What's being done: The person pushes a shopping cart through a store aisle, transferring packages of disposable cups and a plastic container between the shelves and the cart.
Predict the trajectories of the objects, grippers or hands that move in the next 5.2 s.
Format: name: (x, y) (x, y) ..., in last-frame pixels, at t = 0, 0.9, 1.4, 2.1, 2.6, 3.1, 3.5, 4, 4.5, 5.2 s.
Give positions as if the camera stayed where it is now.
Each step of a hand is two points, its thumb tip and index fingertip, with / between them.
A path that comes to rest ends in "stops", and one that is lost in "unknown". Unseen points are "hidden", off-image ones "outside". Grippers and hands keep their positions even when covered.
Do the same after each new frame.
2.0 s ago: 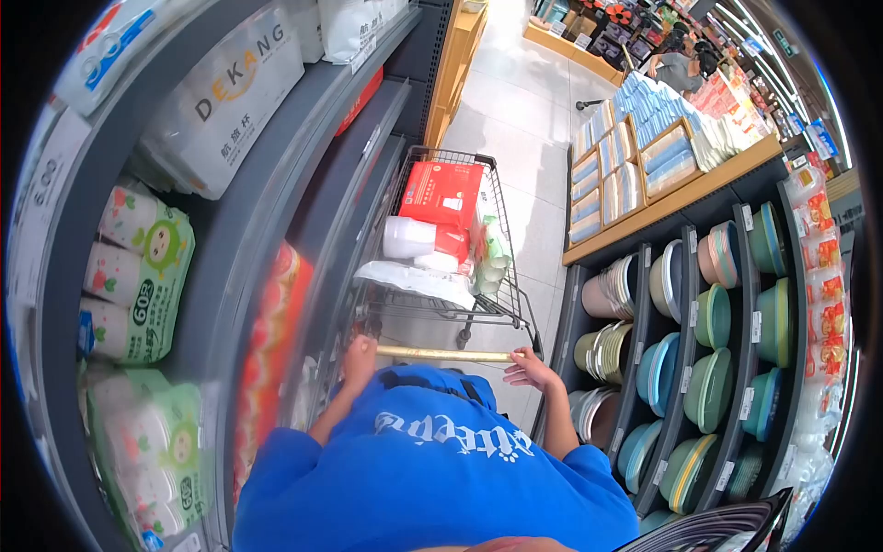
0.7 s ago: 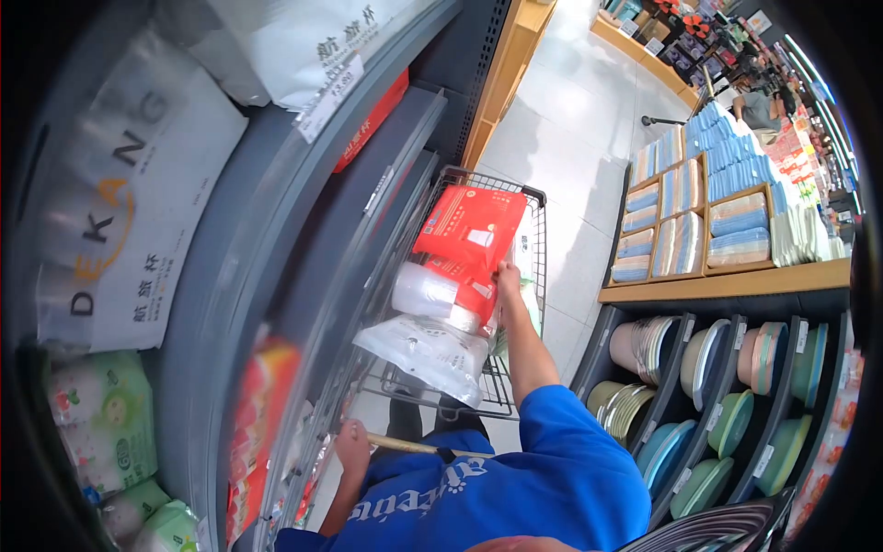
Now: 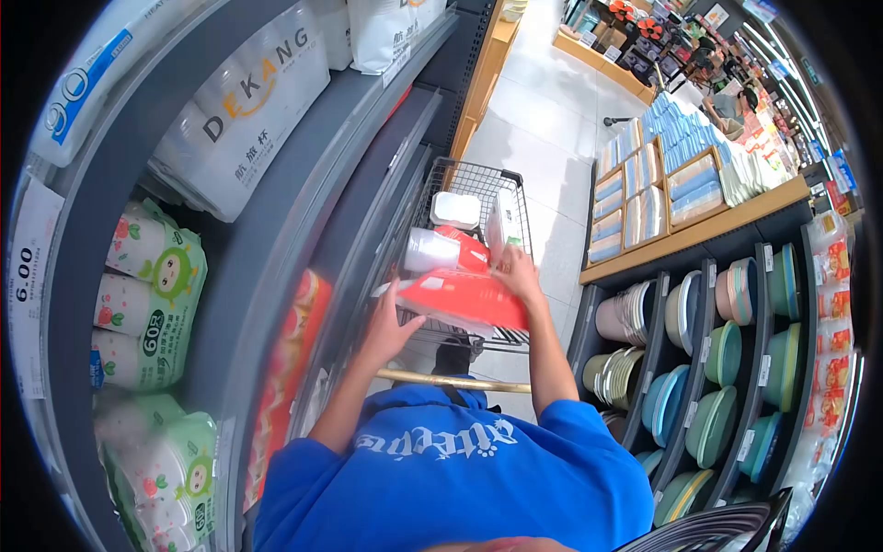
red pack of disposable cups: (462, 299) (468, 280) (423, 320) (427, 306) (446, 304) (430, 214) (381, 149) (400, 114) (414, 97) (411, 99)
red pack of disposable cups: (447, 251) (447, 251) (447, 251) (447, 251) (447, 251) (447, 251) (447, 251) (447, 251) (447, 251) (471, 243)
left hand: (421, 320)/(394, 281) (408, 333)/(388, 305) (398, 338)/(365, 300) (377, 319)/(370, 296) (394, 328)/(393, 304) (397, 269)/(364, 244) (375, 208)/(343, 199) (385, 138)/(345, 129) (400, 124)/(366, 122) (419, 311)/(415, 303)
right hand: (492, 269)/(508, 247) (475, 308)/(478, 302) (500, 303)/(505, 296) (506, 304)/(513, 273) (524, 312)/(531, 271) (507, 315)/(510, 283) (513, 325)/(515, 302) (527, 323)/(529, 303) (545, 329)/(549, 311) (488, 279)/(497, 271)

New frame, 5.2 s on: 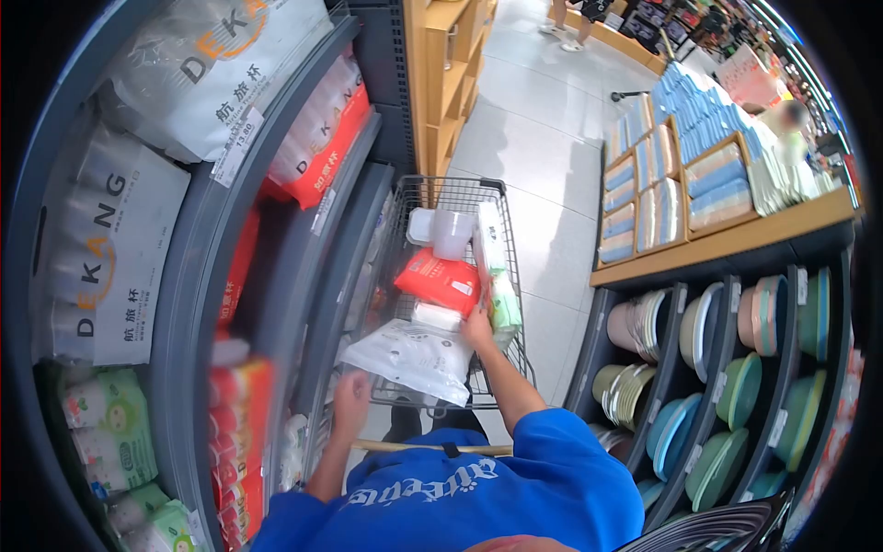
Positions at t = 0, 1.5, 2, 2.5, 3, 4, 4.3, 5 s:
red pack of disposable cups: (440, 282) (367, 366) (369, 380) (371, 377) (282, 277) (265, 271) (256, 283) hidden
left hand: (366, 385)/(362, 377) (294, 420)/(292, 386) (300, 411)/(304, 383) (321, 415)/(308, 376) (266, 338)/(234, 332) (238, 301)/(237, 300) (250, 315)/(232, 321) (379, 414)/(381, 401)
right hand: (462, 322)/(474, 310) (476, 421)/(495, 379) (431, 418)/(450, 374) (444, 406)/(467, 355) (448, 412)/(457, 372) (471, 415)/(485, 383) (488, 400)/(503, 376) (482, 391)/(488, 388)

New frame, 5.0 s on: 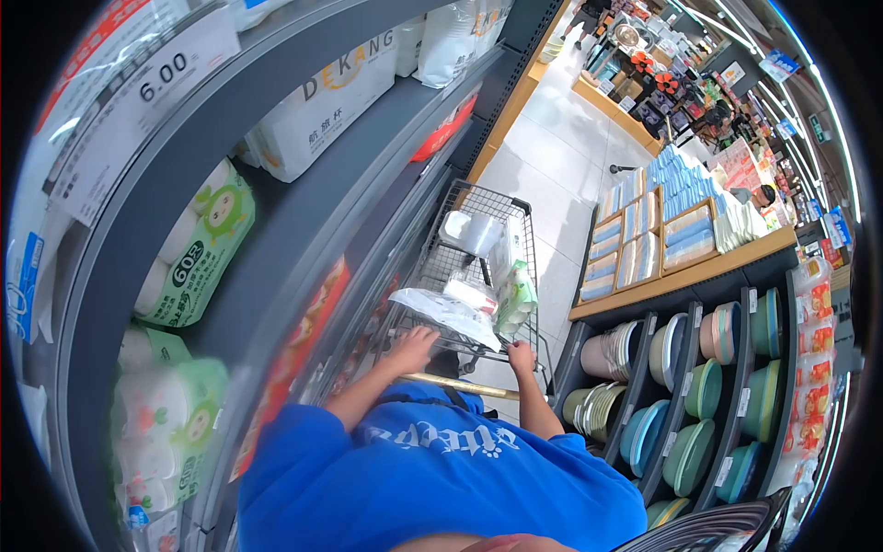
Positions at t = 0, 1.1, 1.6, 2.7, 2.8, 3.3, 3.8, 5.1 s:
wire shopping cart: (469, 279) (480, 332) (499, 381) (433, 506) (424, 516) (390, 551) outside outside
left hand: (428, 345)/(431, 334) (413, 369)/(410, 344) (406, 408)/(406, 390) (376, 511)/(372, 502) (370, 516)/(365, 508) (317, 521)/(320, 517) (287, 529)/(285, 527) outside
right hand: (509, 346)/(512, 347) (485, 382)/(498, 369) (478, 432)/(494, 414) (446, 500)/(456, 487) (445, 509)/(461, 495) (453, 545)/(459, 537) outside outside

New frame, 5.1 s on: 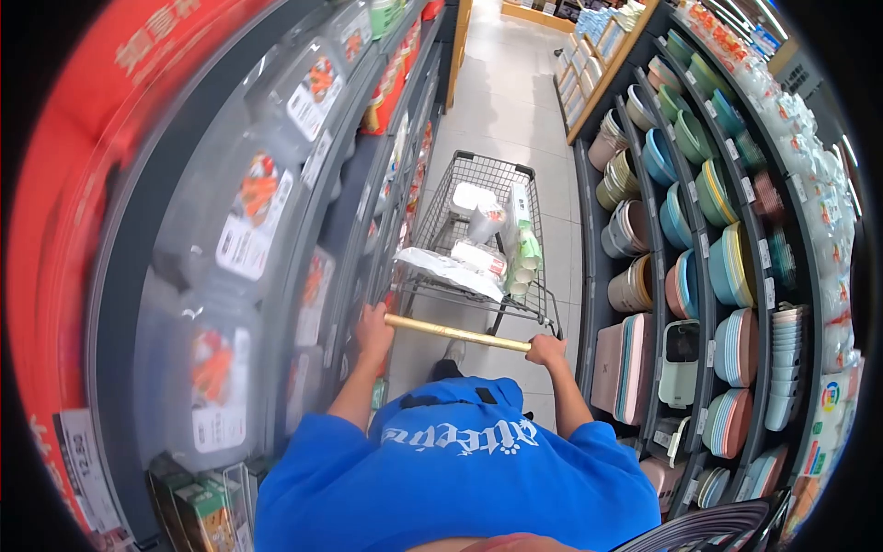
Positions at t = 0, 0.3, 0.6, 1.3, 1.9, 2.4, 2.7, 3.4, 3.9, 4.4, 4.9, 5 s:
wire shopping cart: (472, 241) (466, 270) (456, 293) (459, 301) (465, 285) (462, 250) (459, 226) (461, 207) (460, 202) (460, 203) (459, 201) (459, 196)
clear plastic food container pack: (306, 91) (306, 91) (306, 91) (306, 91) (306, 91) (306, 91) (306, 91) (306, 91) (299, 110) (313, 101) (319, 93) (358, 102)
left hand: (383, 323)/(383, 313) (378, 356)/(377, 349) (374, 383)/(373, 376) (374, 394)/(373, 386) (379, 379)/(378, 371) (383, 348)/(383, 339) (385, 322)/(385, 312) (384, 230)/(370, 219) (297, 125)/(265, 109) (316, 129)/(297, 99) (317, 102)/(284, 95) (345, 112)/(298, 104)
right hand: (532, 355)/(530, 348) (533, 378)/(528, 374) (529, 405)/(526, 394) (526, 418)/(525, 403) (536, 389)/(530, 379) (537, 355)/(529, 347) (531, 319)/(527, 312) (527, 299)/(528, 281) (519, 258)/(520, 246) (520, 263)/(519, 250) (516, 258)/(515, 243) (516, 251)/(515, 235)

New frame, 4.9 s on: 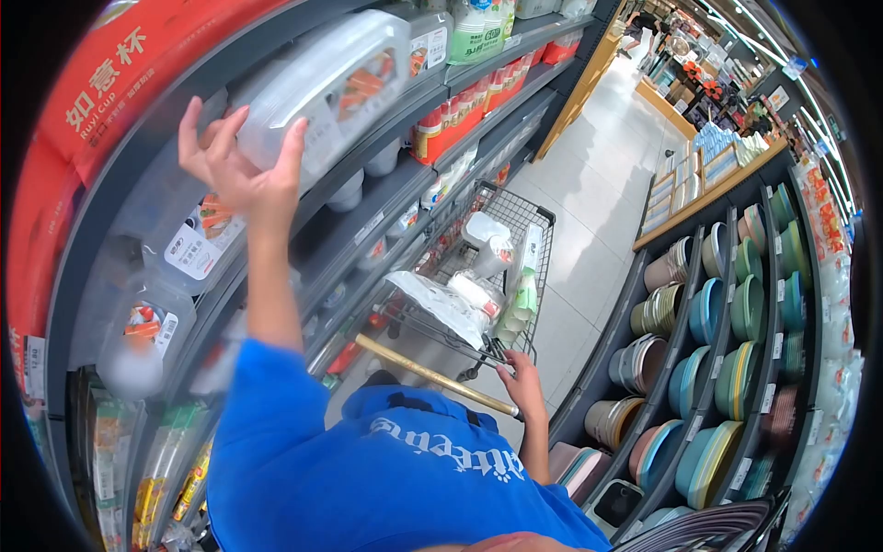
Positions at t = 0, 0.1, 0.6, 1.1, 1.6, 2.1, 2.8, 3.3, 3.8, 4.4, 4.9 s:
wire shopping cart: (473, 279) (474, 276) (531, 240) (531, 240) (531, 240) (531, 240) (485, 281) (491, 280) (511, 282) (521, 283) (525, 284)
clear plastic food container pack: (328, 99) (371, 134) (523, 319) (569, 304) (577, 307) (544, 334) (494, 254) stops
left hand: (304, 118)/(246, 102) (326, 152)/(254, 124) (470, 288)/(456, 233) (475, 312)/(467, 287) (470, 310)/(469, 284) (438, 367)/(432, 334) (419, 373)/(424, 364) (428, 381)/(431, 361) (426, 385)/(425, 370) (424, 376)/(425, 373) (418, 375)/(418, 371)
right hand: (498, 369)/(506, 352) (500, 366)/(510, 347) (538, 365)/(557, 318) (574, 347)/(585, 321) (573, 355)/(569, 330) (554, 361)/(550, 360) (495, 319)/(492, 317) (533, 367)/(534, 364) (483, 401)/(487, 395) (487, 401)/(486, 399) (478, 402)/(482, 399)

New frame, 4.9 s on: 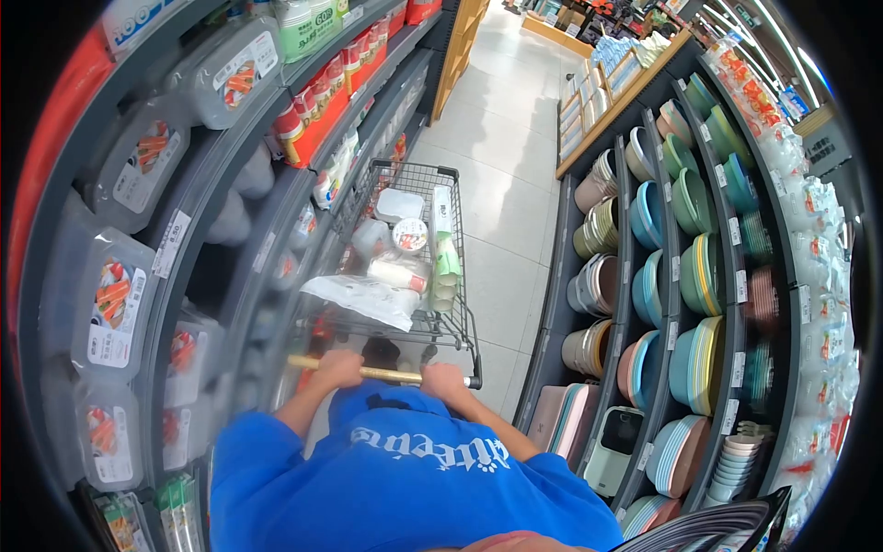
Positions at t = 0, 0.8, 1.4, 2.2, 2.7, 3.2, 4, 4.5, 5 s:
wire shopping cart: (400, 259) (406, 201) (420, 142) (424, 93) (444, 71) (459, 52) (485, 42) stops
left hand: (355, 376)/(356, 371) (376, 335)/(380, 332) (391, 260)/(393, 256) (369, 199)/(369, 198) (387, 164)/(385, 163) (404, 130)/(402, 130) (420, 110)/(416, 111) (424, 106)/(423, 105) (459, 31)/(452, 27)
right hand: (422, 383)/(428, 378) (448, 341)/(448, 337) (460, 267)/(460, 266) (480, 216)/(479, 215) (487, 181)/(486, 181) (494, 149)/(493, 150) (500, 124)/(498, 127) stops

